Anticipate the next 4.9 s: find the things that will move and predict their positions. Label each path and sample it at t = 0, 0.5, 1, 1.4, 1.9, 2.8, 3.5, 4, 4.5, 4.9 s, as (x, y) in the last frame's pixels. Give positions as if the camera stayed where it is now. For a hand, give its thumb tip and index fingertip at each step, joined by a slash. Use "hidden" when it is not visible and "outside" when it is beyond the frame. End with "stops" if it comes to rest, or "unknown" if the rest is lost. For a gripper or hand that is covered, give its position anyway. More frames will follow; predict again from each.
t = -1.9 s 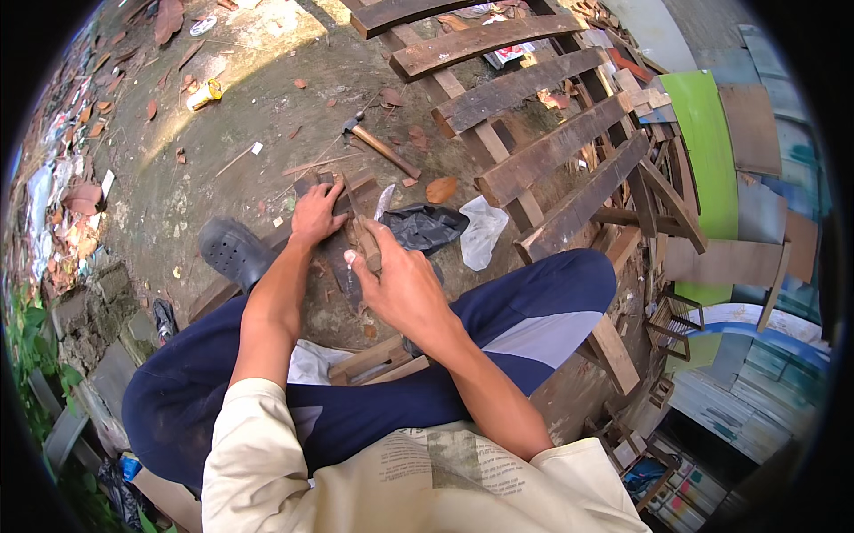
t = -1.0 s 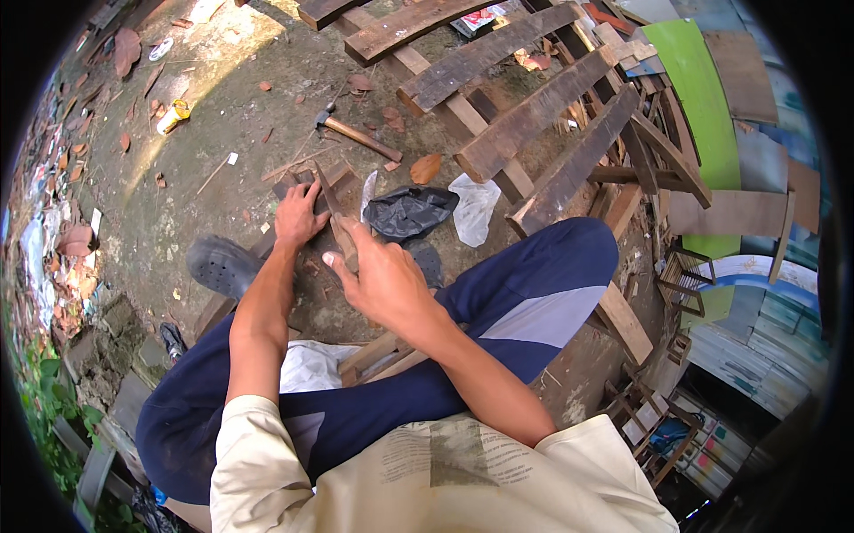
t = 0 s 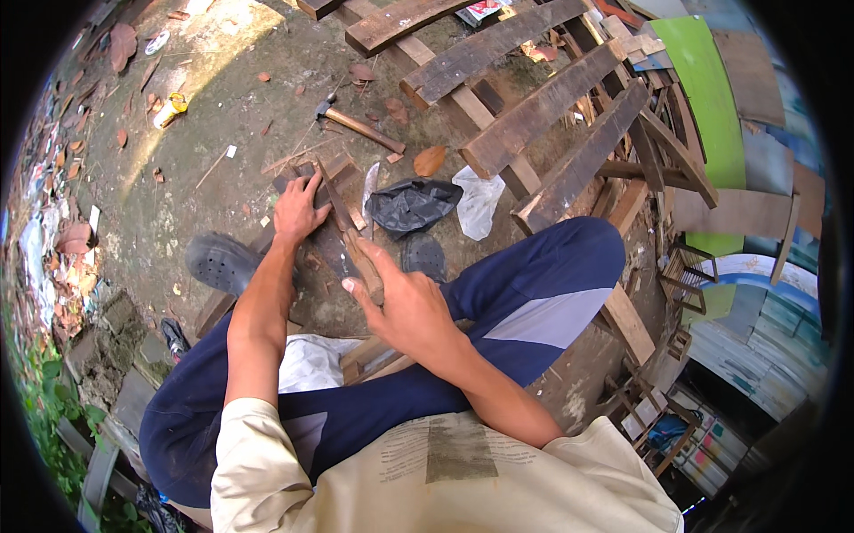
hand saw with wooden handle: (347, 231) (337, 204) (339, 198) (341, 200) (337, 209) (338, 207) (323, 224) (309, 193) (318, 228) (316, 212)
right hand: (350, 283)/(363, 242) (340, 256)/(352, 216) (343, 236)/(355, 201) (346, 235)/(357, 200) (350, 250)/(359, 216) (345, 238)/(359, 201) (339, 299)/(363, 226) (306, 231)/(336, 176) (328, 300)/(355, 230) (325, 259)/(353, 213)

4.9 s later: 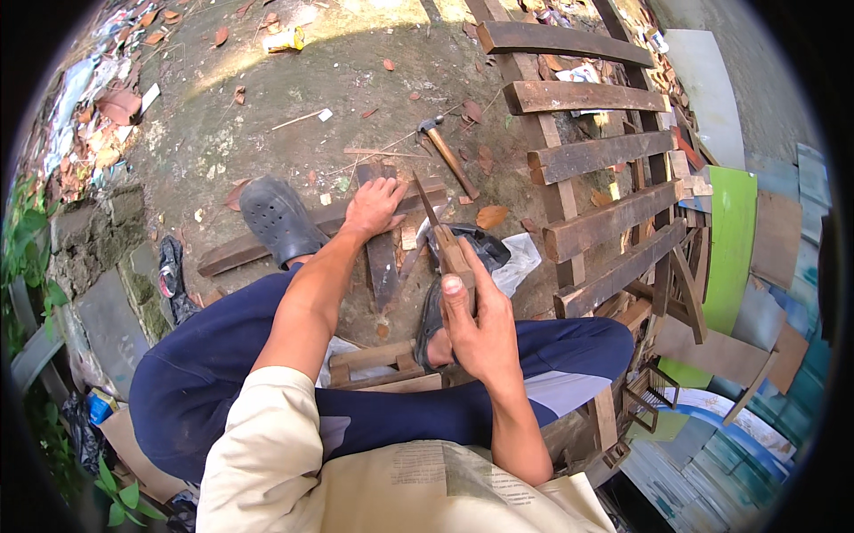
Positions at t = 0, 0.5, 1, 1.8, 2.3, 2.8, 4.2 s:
hand saw with wooden handle: (438, 228) (435, 229) (431, 202) (438, 199) (436, 236) (438, 241) (428, 217)
right hand: (440, 275)/(460, 242) (424, 287)/(448, 243) (418, 230)/(443, 206) (446, 219)/(458, 212) (435, 283)/(451, 252) (426, 290)/(452, 252) (425, 254)/(443, 224)

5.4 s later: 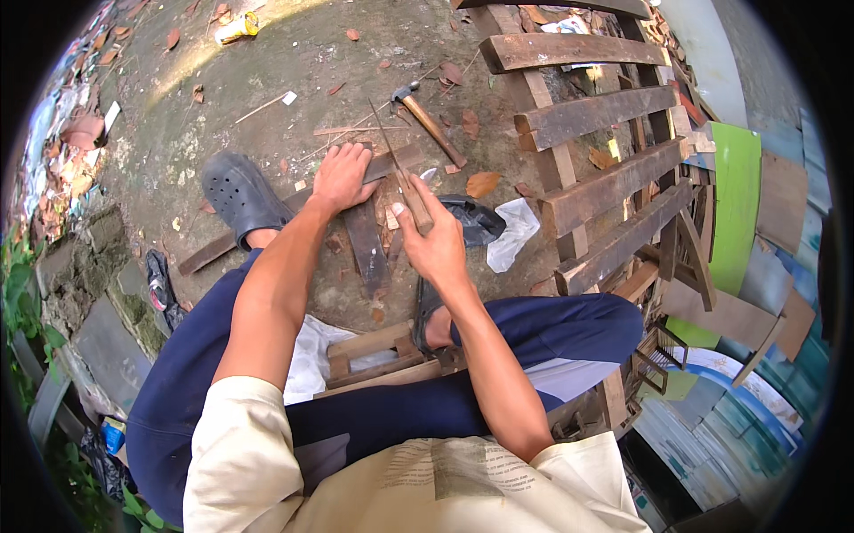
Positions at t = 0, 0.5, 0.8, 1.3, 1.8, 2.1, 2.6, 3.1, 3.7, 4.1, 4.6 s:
hand saw with wooden handle: (400, 173) (412, 213) (398, 166) (404, 195) (412, 214) (396, 157) (402, 167) (493, 249) (501, 266) (471, 272) (465, 277)
left hand: (374, 183)/(365, 161) (374, 182)/(366, 157) (375, 178)/(370, 153) (370, 178)/(361, 156) (370, 182)/(362, 157) (376, 178)/(368, 154) (377, 177)/(368, 154) (379, 177)/(364, 141) (422, 190)/(408, 148) (374, 175)/(353, 135) (372, 188)/(357, 160)
right hand: (400, 222)/(418, 186) (414, 262)/(430, 219) (397, 202)/(415, 169) (404, 234)/(421, 198) (413, 260)/(430, 219) (399, 198)/(414, 168) (402, 201)/(421, 167) (481, 329)/(514, 282) (501, 327)/(521, 292) (475, 346)/(502, 293) (469, 339)/(488, 296)

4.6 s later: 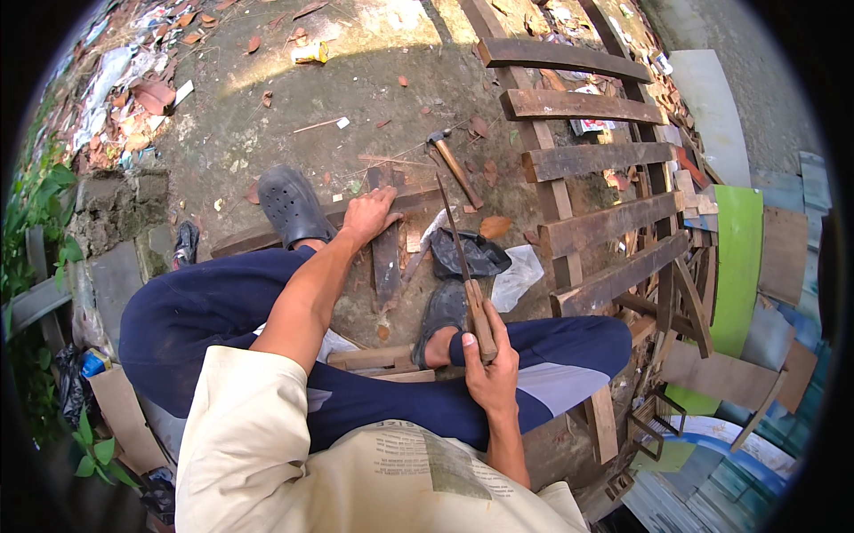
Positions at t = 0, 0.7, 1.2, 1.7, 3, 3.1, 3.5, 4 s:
hand saw with wooden handle: (468, 278) (443, 265) (425, 217) (437, 250) (434, 242) (431, 200) stops
left hand: (400, 216)/(391, 189) (398, 214)/(359, 178) (397, 217)/(358, 207) (389, 218)/(349, 208) (391, 220)/(352, 209) (399, 221)/(360, 209) (399, 219)/(358, 207) (395, 215)/(355, 203)
right hand: (465, 334)/(487, 300) (432, 324)/(459, 288) (412, 242)/(435, 221) (425, 290)/(446, 263) (427, 283)/(451, 252) (423, 219)/(443, 202) (430, 223)/(453, 203) (421, 224)/(443, 206)

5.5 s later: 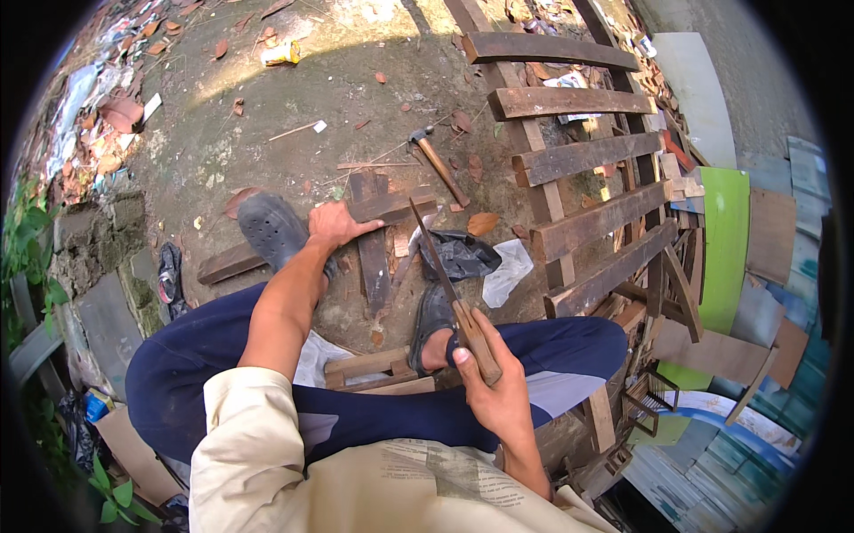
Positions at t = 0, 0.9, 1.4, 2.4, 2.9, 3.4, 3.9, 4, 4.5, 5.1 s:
hand saw with wooden handle: (454, 298) (419, 209) (429, 218) (430, 244) (438, 271) (442, 278) (447, 280) (429, 242) (428, 215) (424, 256)
right hand: (455, 350)/(472, 307) (407, 233)/(434, 211) (435, 242)/(447, 222) (431, 296)/(442, 266) (428, 336)/(450, 292) (437, 335)/(450, 293) (440, 337)/(457, 289) (427, 273)/(442, 241) (430, 242)/(441, 218) (425, 307)/(438, 274)

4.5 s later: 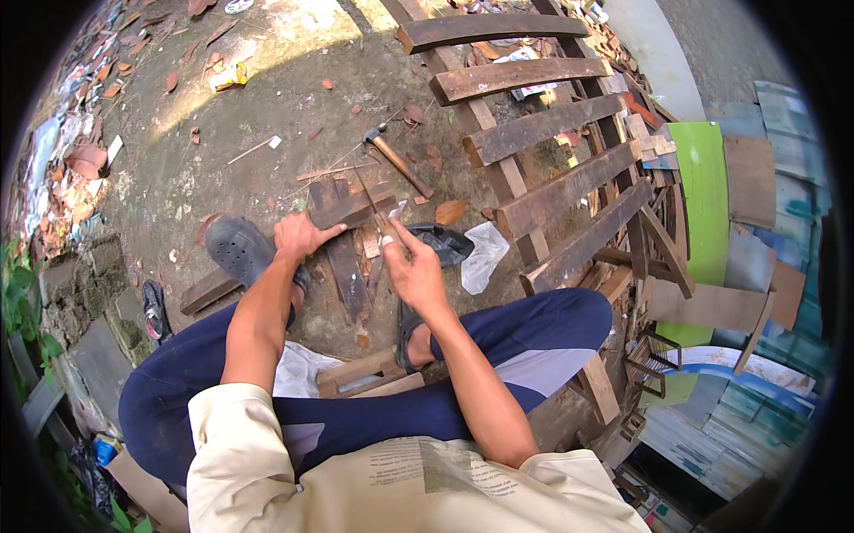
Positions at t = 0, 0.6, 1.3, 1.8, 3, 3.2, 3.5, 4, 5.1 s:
hand saw with wooden handle: (378, 216) (380, 256) (377, 213) (375, 226) (384, 246) (383, 248) (381, 221) (379, 219) (419, 314)
right hand: (384, 242)/(392, 217) (388, 307)/(398, 272) (378, 251)/(391, 226) (377, 263)/(390, 236) (381, 290)/(395, 253) (381, 291)/(396, 256) (376, 263)/(390, 237) (377, 256)/(388, 234) (438, 362)/(433, 315)

